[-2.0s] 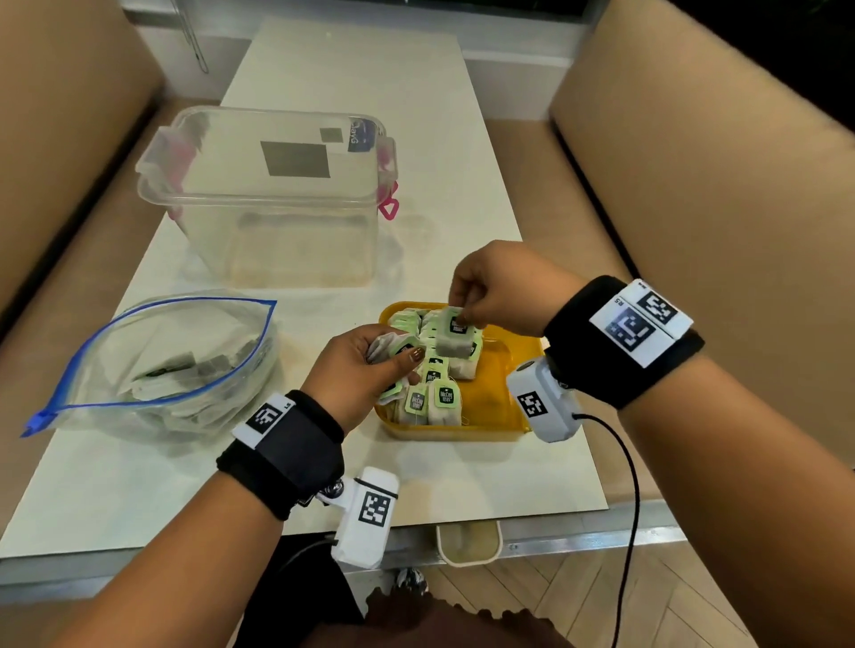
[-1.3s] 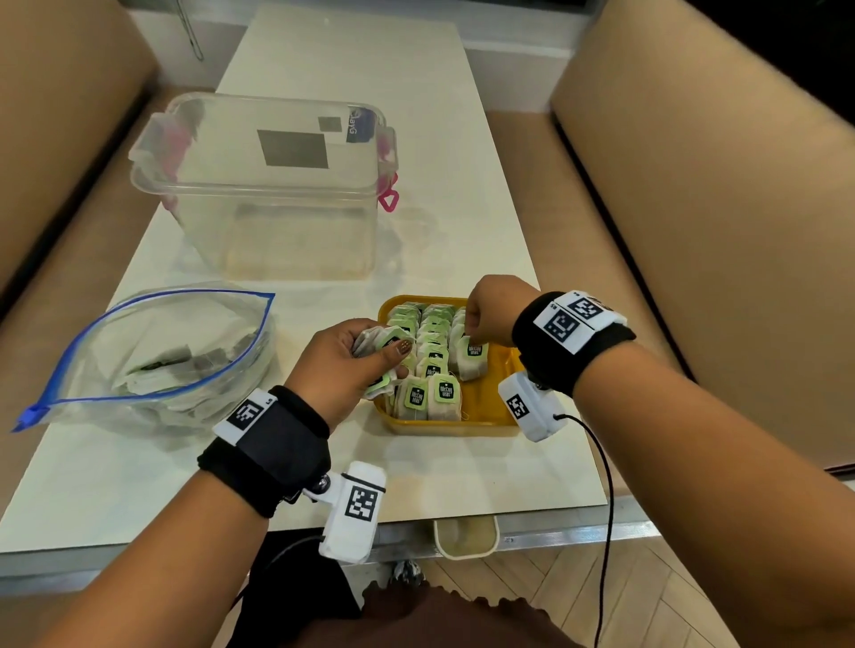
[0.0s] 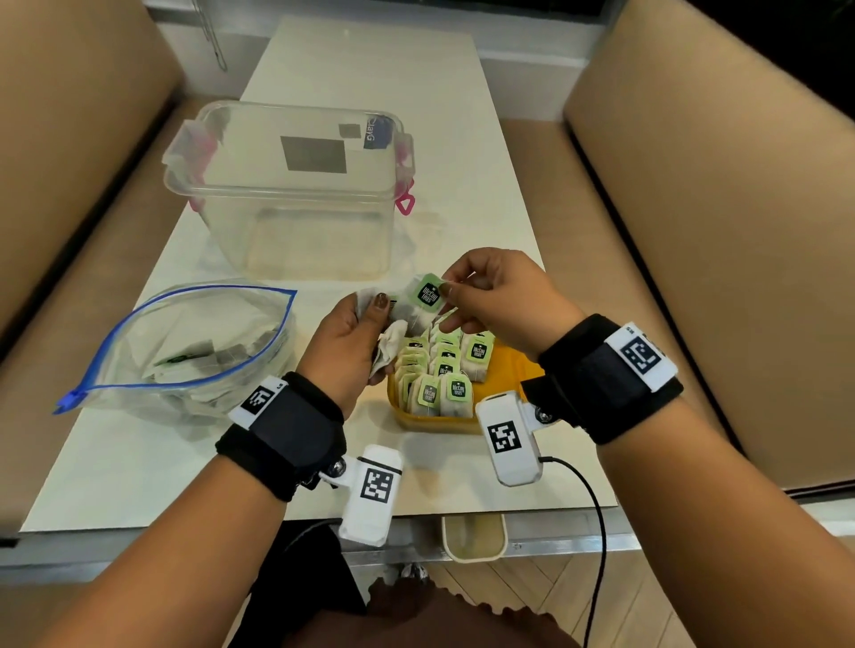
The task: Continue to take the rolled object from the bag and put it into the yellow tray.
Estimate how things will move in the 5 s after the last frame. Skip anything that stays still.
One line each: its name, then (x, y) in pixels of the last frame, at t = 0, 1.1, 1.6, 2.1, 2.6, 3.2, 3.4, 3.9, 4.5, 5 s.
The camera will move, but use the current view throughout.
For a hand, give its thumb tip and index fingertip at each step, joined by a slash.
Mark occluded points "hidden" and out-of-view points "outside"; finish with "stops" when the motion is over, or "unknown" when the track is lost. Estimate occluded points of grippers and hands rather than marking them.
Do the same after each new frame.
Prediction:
first bunch of tea bags: (383, 334) (380, 358) (375, 361) (376, 372) (371, 378) (369, 370) (368, 370) (367, 378) (402, 360) (403, 368)
green-tagged tea bag: (423, 299) (480, 358) (478, 366) hidden hidden hidden hidden (479, 362) stops
green-tagged tea bag: hidden hidden hidden hidden hidden hidden hidden (424, 354) (446, 329) (447, 320)
left hand: (385, 297)/(405, 312) (381, 306)/(396, 333) (376, 308)/(387, 340) (385, 320)/(375, 354) (385, 333)/(377, 348) (383, 323)/(374, 342) (382, 320)/(374, 339) (386, 336)/(385, 347) (427, 320)/(425, 328) (438, 342)/(431, 341)
right hand: (444, 286)/(444, 294) (493, 336)/(494, 344) (489, 345)/(492, 353) (431, 365)/(406, 364) (431, 374)/(409, 375) (427, 368)/(413, 348) (427, 375)/(416, 353) (438, 341)/(435, 329) (444, 312)/(445, 310) (466, 308)/(468, 307)

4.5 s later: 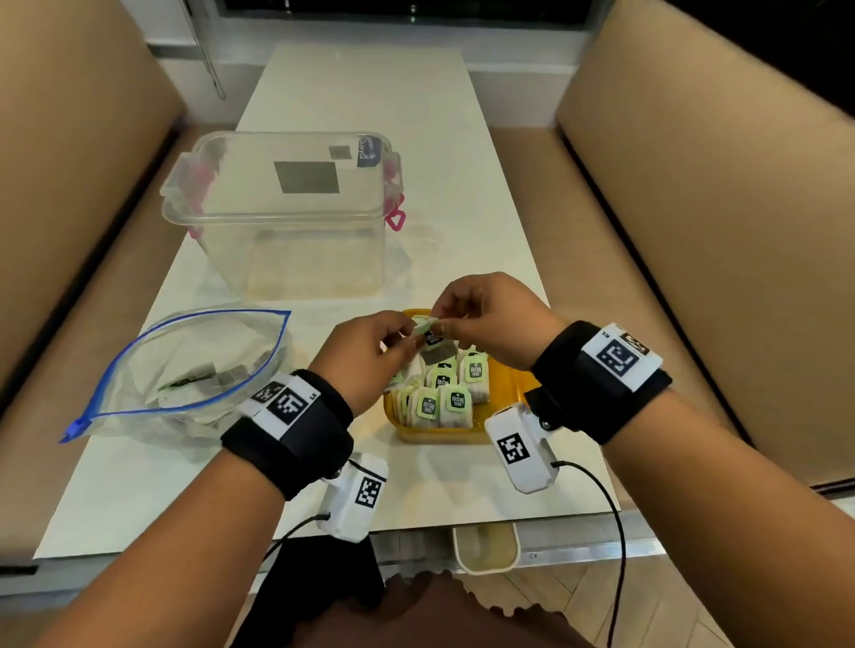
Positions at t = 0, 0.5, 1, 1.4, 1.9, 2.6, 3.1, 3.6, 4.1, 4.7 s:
green-tagged tea bag: (436, 342) (436, 333) (493, 391) (482, 391) (479, 391) stops
green-tagged tea bag: hidden hidden hidden hidden hidden (415, 332) (433, 324) (448, 330) (455, 328) (455, 327)
left hand: (418, 334)/(416, 341) (431, 354)/(424, 354) (408, 352)/(405, 352) (408, 356)/(403, 358) (403, 353)/(401, 358) (408, 310)/(402, 303) (430, 308)/(439, 305) (447, 347)/(449, 330) (452, 348)/(448, 333) (463, 349)/(462, 322)
right hand: (434, 325)/(435, 323) (456, 320)/(457, 319) (502, 373)/(504, 375) (502, 378)/(496, 374) (482, 370)/(495, 372) (432, 339)/(437, 330) (447, 331)/(443, 328) (451, 318)/(452, 310) (465, 313)/(465, 310) (476, 312)/(464, 308)

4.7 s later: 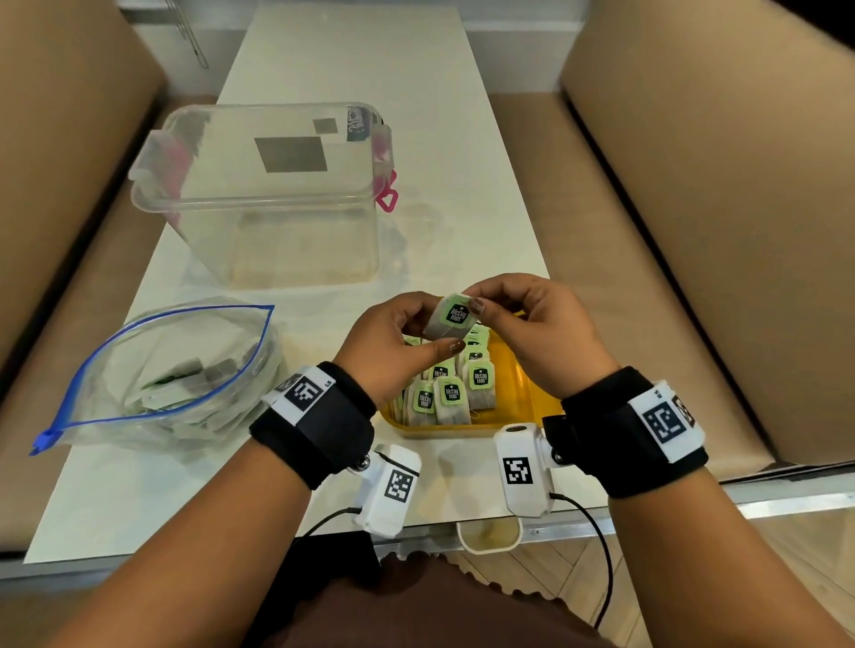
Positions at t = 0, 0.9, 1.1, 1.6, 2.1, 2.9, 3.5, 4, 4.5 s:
clear zip bag with blue seal: (174, 374) (174, 374) (174, 374) (174, 374) (167, 400) (104, 414) (149, 374) (188, 360) (188, 360)
green-tagged tea bag: (452, 319) (485, 396) (486, 397) (482, 390) stops
second bunch of tea bags: hidden hidden hidden hidden hidden hidden (152, 354) (227, 250) (336, 296)
left hand: (461, 343)/(459, 313) (387, 361)/(380, 337) (387, 363)/(379, 339) (324, 315)/(322, 298) (113, 405)/(121, 370) (56, 418)/(95, 345) (104, 359)/(123, 308) (104, 216)/(166, 208) (349, 278)/(362, 271)
right hand: (474, 302)/(461, 299) (496, 365)/(487, 368) (499, 365)/(491, 366) (458, 328)/(456, 329) (163, 369)/(159, 382) (163, 409)/(168, 407) (154, 363)/(149, 350) (231, 266)/(233, 239) (337, 312)/(340, 284)

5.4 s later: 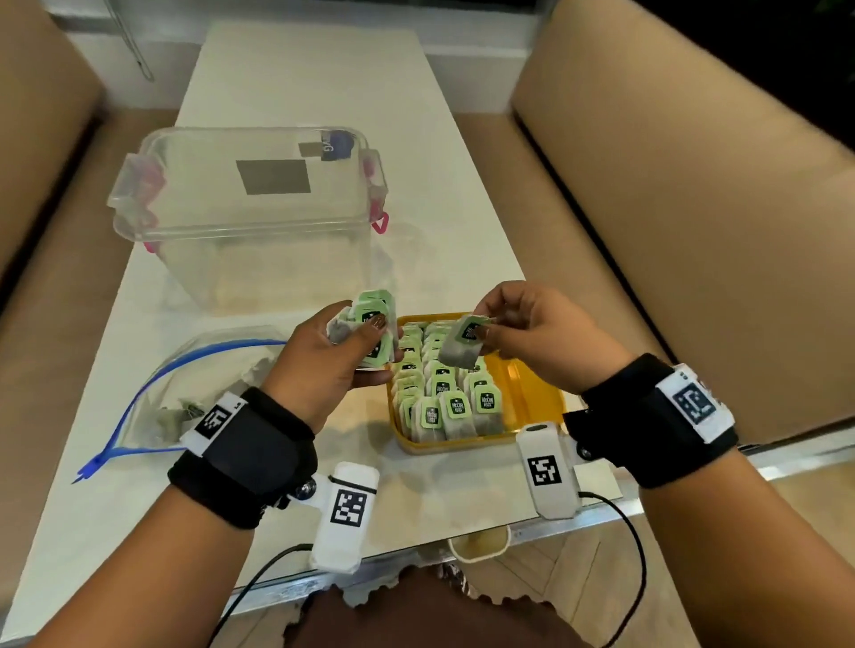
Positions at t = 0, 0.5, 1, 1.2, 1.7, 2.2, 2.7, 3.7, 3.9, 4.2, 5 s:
second bunch of tea bags: (366, 329) (369, 344) (366, 351) (375, 355) (405, 366) (389, 373) (389, 374) (402, 383) (396, 384) (395, 389) (387, 389)
green-tagged tea bag: (464, 342) (496, 415) (494, 416) (494, 418) (494, 418) (494, 418) hidden hidden hidden hidden hidden
green-tagged tea bag: hidden hidden hidden hidden (428, 338) (486, 387) (495, 414) stops
green-tagged tea bag: hidden hidden hidden hidden hidden hidden hidden (438, 359) (473, 332) (508, 334) (497, 335)
left hand: (380, 319)/(388, 311) (384, 333)/(391, 322) (382, 340)/(380, 325) (391, 349)/(382, 329) (430, 368)/(430, 352) (417, 370)/(417, 357) (418, 374)/(414, 354) (437, 392)/(428, 372) (429, 392)/(421, 375) (425, 397)/(417, 380) (417, 393)/(409, 380)
right hand: (479, 329)/(478, 327) (507, 396)/(497, 398) (507, 389)/(495, 392) (492, 364)/(495, 365) (443, 328)/(439, 331) (493, 361)/(493, 366) (506, 388)/(500, 393) (456, 340)/(452, 338) (496, 316)/(491, 315) (517, 318)/(516, 316) (501, 325)/(514, 312)

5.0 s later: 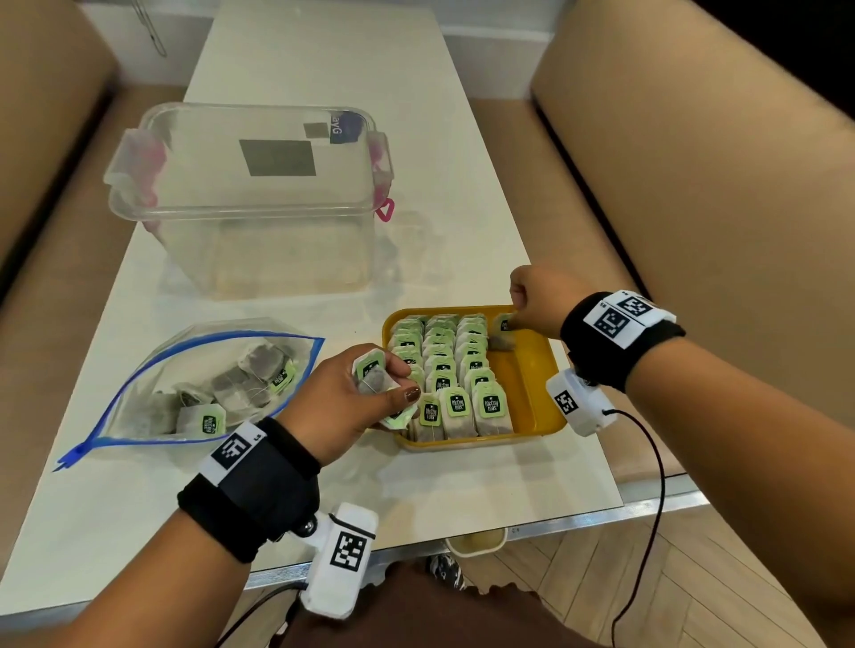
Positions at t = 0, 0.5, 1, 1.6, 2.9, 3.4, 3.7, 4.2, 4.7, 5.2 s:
second bunch of tea bags: (382, 383) (381, 356) (379, 360) (378, 361) hidden hidden hidden hidden hidden hidden
green-tagged tea bag: hidden (401, 378) (430, 353) (501, 326) hidden hidden hidden (502, 337) stops
green-tagged tea bag: hidden hidden hidden hidden (389, 368) (427, 343) (426, 335) (444, 326) (510, 349) (507, 343)
left hand: (413, 389)/(406, 375) (402, 342)/(400, 333) (421, 358)/(412, 369) (410, 367)/(415, 362) (418, 377)/(424, 360) (392, 352)/(398, 346) (408, 349)/(407, 335) (412, 366)/(397, 330) (392, 392)/(380, 362) (390, 396)/(383, 367)
right hand: (506, 321)/(520, 309) (413, 364)/(438, 360) (435, 325)/(428, 328) (508, 299)/(502, 299) (404, 346)/(396, 334) (447, 325)/(448, 327) (452, 321)/(448, 323) (470, 317)/(471, 311) (520, 332)/(519, 329) (521, 315)/(516, 313)

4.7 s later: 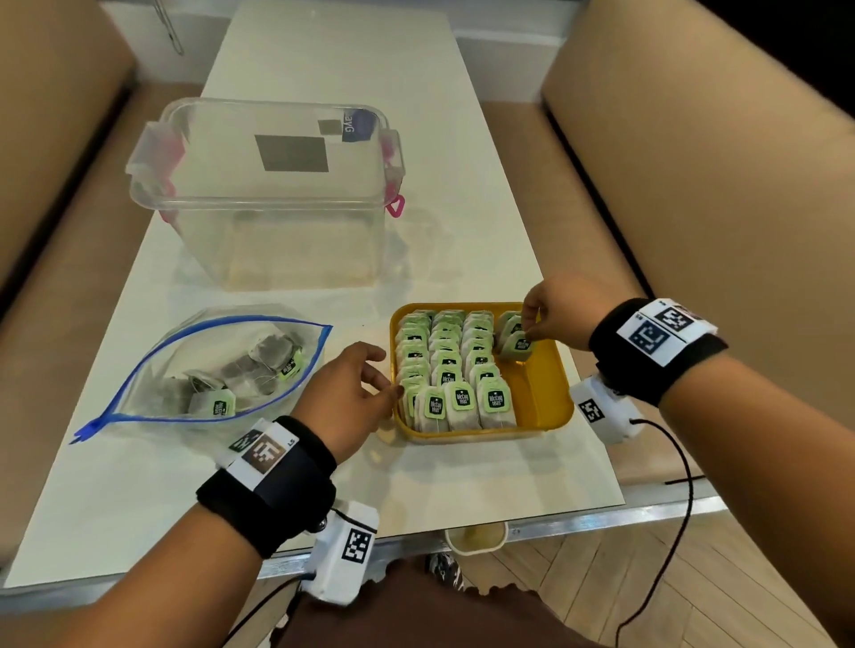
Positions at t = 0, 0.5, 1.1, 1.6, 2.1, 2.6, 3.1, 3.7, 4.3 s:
clear zip bag with blue seal: (220, 370) (220, 370) (220, 370) (198, 404) (177, 422) (151, 427) (165, 401) stops
third bunch of tea bags: hidden hidden hidden hidden hidden hidden (200, 323) (311, 341) (325, 318)
left hand: (398, 383)/(387, 354) (396, 387)/(390, 359) (398, 370)/(389, 349) (145, 392)/(164, 393) (150, 425)/(179, 426) (118, 426)/(148, 426) (103, 357)/(118, 344) (301, 319)/(312, 304) (312, 303)/(296, 298)
right hand: (526, 329)/(525, 325) (526, 312)/(522, 310) (503, 307)/(514, 302) (235, 372)/(231, 379) (211, 416)/(245, 418) (225, 410)/(230, 427) (215, 342)/(205, 337) (309, 348)/(301, 339) (360, 337)/(350, 295)

